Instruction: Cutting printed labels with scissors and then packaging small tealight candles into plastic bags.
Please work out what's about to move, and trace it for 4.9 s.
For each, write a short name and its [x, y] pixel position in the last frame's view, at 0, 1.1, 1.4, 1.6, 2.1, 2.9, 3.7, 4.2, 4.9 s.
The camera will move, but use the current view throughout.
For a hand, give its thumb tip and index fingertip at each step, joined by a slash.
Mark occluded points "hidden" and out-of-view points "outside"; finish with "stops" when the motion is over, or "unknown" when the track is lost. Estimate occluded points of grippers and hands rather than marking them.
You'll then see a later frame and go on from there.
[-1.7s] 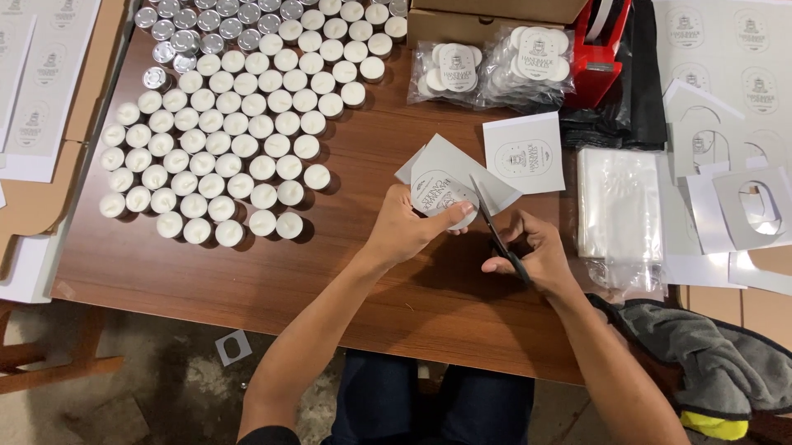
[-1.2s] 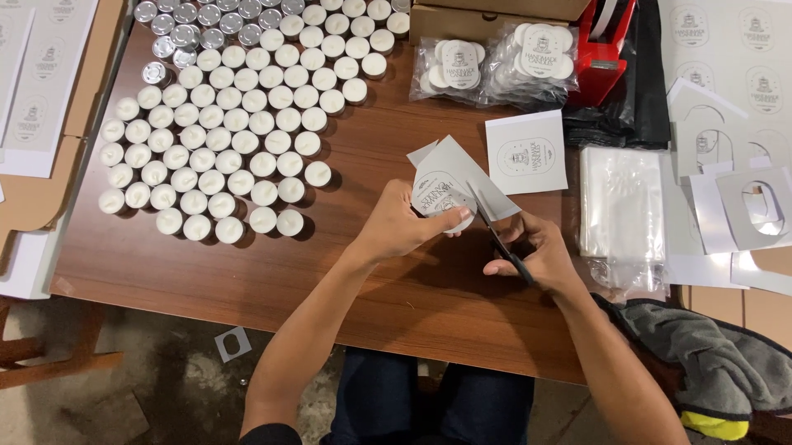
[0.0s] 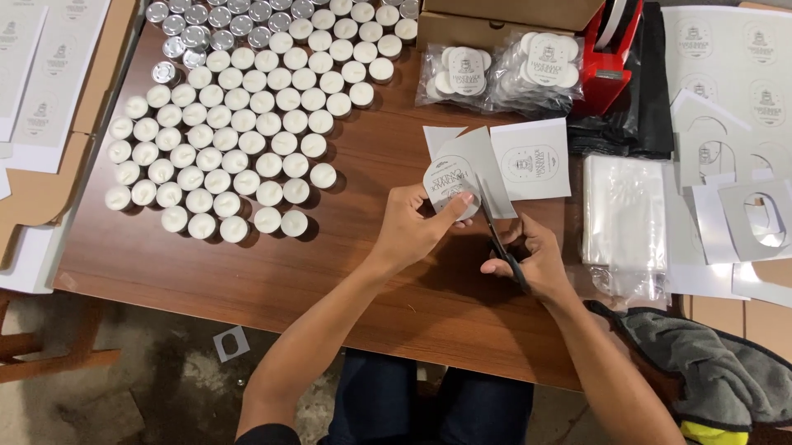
black-handled scissors: [495, 235] [494, 235] [496, 235] [497, 235] [494, 234] [493, 233] [498, 233] [513, 221] [488, 241]
oval printed label: [450, 188] [455, 192] [458, 195] [461, 199] [458, 201] [461, 207] [469, 212] [468, 213] [457, 211]
U-shaped paper offcut: [476, 152] [475, 155] [479, 158] [481, 162] [479, 164] [479, 169] [490, 180] [402, 161] [402, 161]
left hand: [471, 195]/[474, 205] [477, 199]/[476, 210] [477, 203]/[476, 214] [480, 207]/[480, 217] [460, 185]/[462, 202] [473, 180]/[457, 214] [484, 192]/[465, 225] [482, 199]/[468, 225] [465, 195]/[461, 215]
right hand: [487, 265]/[508, 243] [480, 265]/[504, 250] [480, 264]/[506, 250] [484, 264]/[507, 244] [482, 263]/[505, 245] [479, 262]/[504, 249] [480, 260]/[515, 248] [496, 242]/[528, 238] [473, 273]/[489, 251]

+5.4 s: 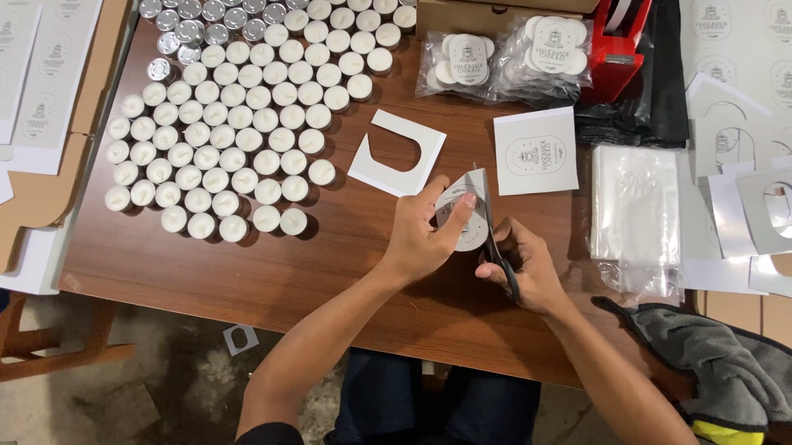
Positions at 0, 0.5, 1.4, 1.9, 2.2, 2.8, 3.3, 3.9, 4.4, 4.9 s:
oval printed label: [462, 216] [465, 218] [459, 220] [454, 220] [458, 209] [457, 211] [457, 212] [453, 212] [451, 200] [445, 203]
left hand: [472, 199]/[457, 223] [472, 199]/[458, 224] [470, 203]/[456, 224] [466, 203]/[457, 218] [474, 192]/[476, 216] [469, 194]/[474, 217] [469, 196]/[471, 221] [470, 197]/[468, 217] [468, 182]/[472, 199] [469, 191]/[467, 217]

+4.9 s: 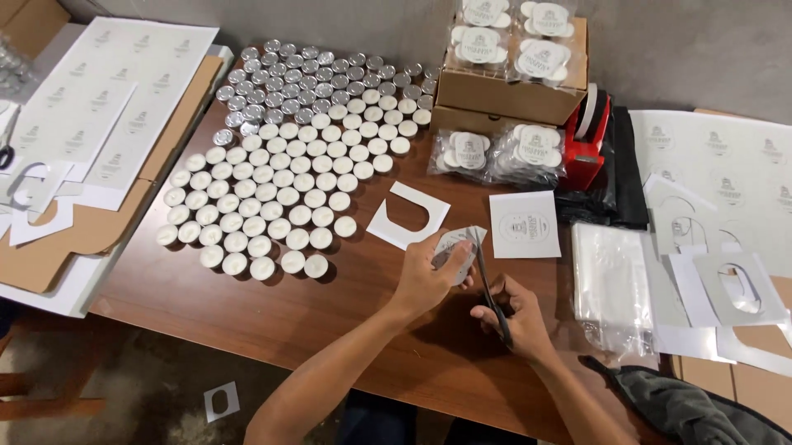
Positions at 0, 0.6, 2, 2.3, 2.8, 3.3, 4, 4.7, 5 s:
left hand: [475, 243]/[472, 265] [475, 252]/[473, 268] [477, 257]/[473, 272] stops
right hand: [471, 309]/[486, 304] [474, 311]/[486, 305] [477, 317]/[492, 307] [477, 319]/[490, 306] [478, 318]/[490, 306] [479, 318]/[491, 305] [481, 316]/[498, 305] [480, 320]/[495, 305] [481, 323]/[492, 306]

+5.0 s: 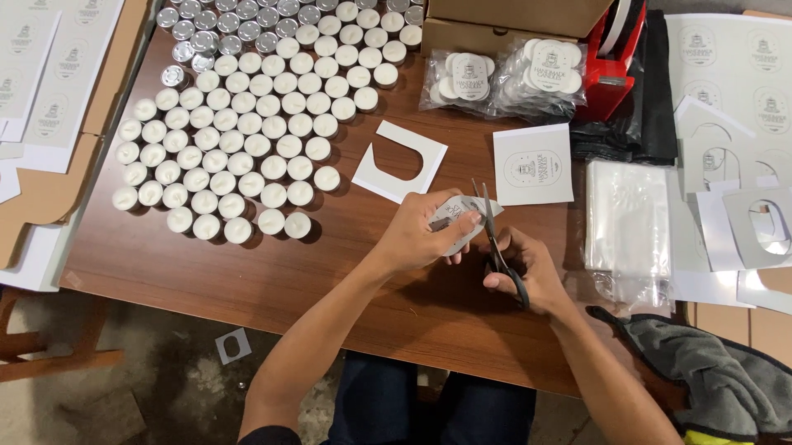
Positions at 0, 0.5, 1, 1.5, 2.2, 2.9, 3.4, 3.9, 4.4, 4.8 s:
left hand: [477, 217]/[475, 231] [479, 218]/[475, 231] [483, 215]/[480, 231] [480, 214]/[477, 230] [475, 218]/[471, 233] [477, 222]/[473, 235] [474, 221]/[472, 235] [472, 224]/[466, 237] [472, 231]/[463, 245] [470, 234]/[459, 247]

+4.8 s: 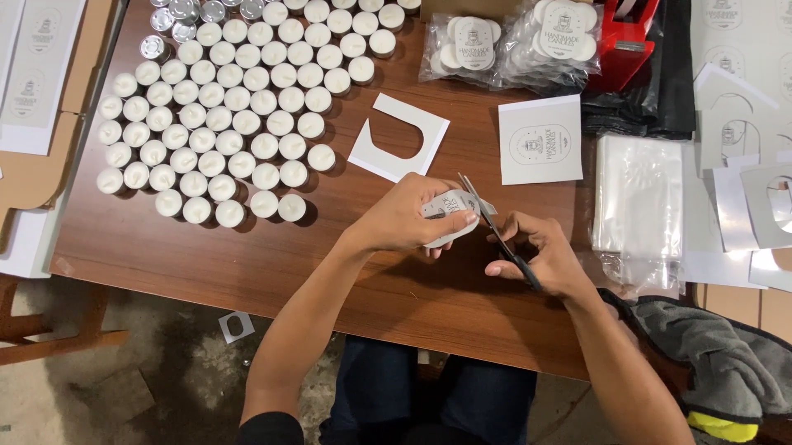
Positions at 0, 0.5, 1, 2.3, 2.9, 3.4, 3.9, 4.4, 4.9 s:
black-handled scissors: [497, 235] [495, 236] [511, 211] [519, 242] stops
oval printed label: [449, 216] [444, 217] [448, 205] [467, 204] [450, 232] stops
U-shaped paper offcut: [398, 142] [398, 142] [398, 142] [398, 142] [401, 146] [394, 152] [397, 143] [414, 126] [661, 123]
small paper scrap: hidden [480, 209] hidden hidden [439, 197] [446, 184] [429, 131] hidden hidden
left hand: [473, 218]/[461, 231] [465, 222]/[460, 228] [471, 204]/[469, 215] [468, 224]/[469, 214] [371, 114]/[392, 144] [350, 114]/[376, 144] [366, 121]/[383, 150] [377, 127]/[390, 152] [384, 123]/[398, 154]
right hand: [481, 266]/[497, 244] [482, 268]/[501, 250] [489, 232]/[515, 216] [491, 202]/[487, 188] [454, 205]/[458, 186] [449, 193]/[448, 180] [413, 156]/[426, 142] [420, 145]/[433, 96] [672, 147]/[722, 114]

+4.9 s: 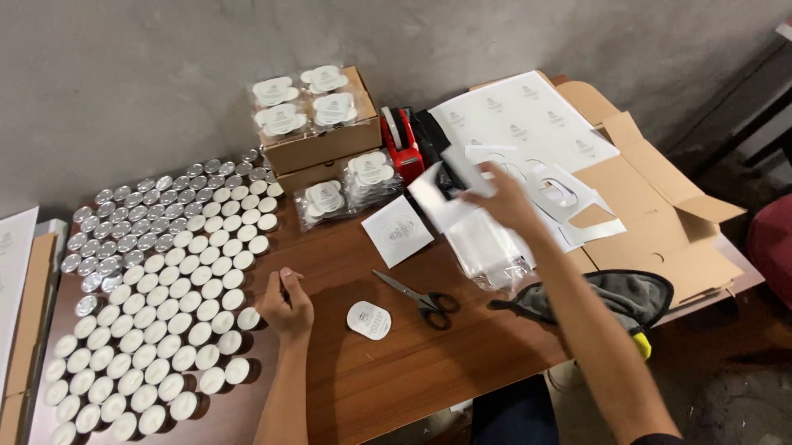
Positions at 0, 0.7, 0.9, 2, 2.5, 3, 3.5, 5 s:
U-shaped paper offcut: [448, 189] [540, 189] [536, 186] hidden hidden hidden hidden hidden
grey and yellow cloth: [606, 303] [606, 303] [606, 303] hidden hidden [515, 295] [417, 319] [415, 337]
white tealight candle: [249, 319] [249, 319] [249, 319] [249, 319] [249, 319] [253, 315] [312, 276] [351, 295]
left hand: [280, 269]/[301, 284] [294, 268]/[312, 288] [300, 269]/[315, 290] [318, 270]/[312, 277] [264, 316]/[239, 309] [259, 325]/[243, 313] [321, 290]/[299, 260] [357, 299]/[351, 272]
right hand: [460, 198]/[473, 171] [510, 190]/[517, 187] [502, 196]/[508, 192] unknown

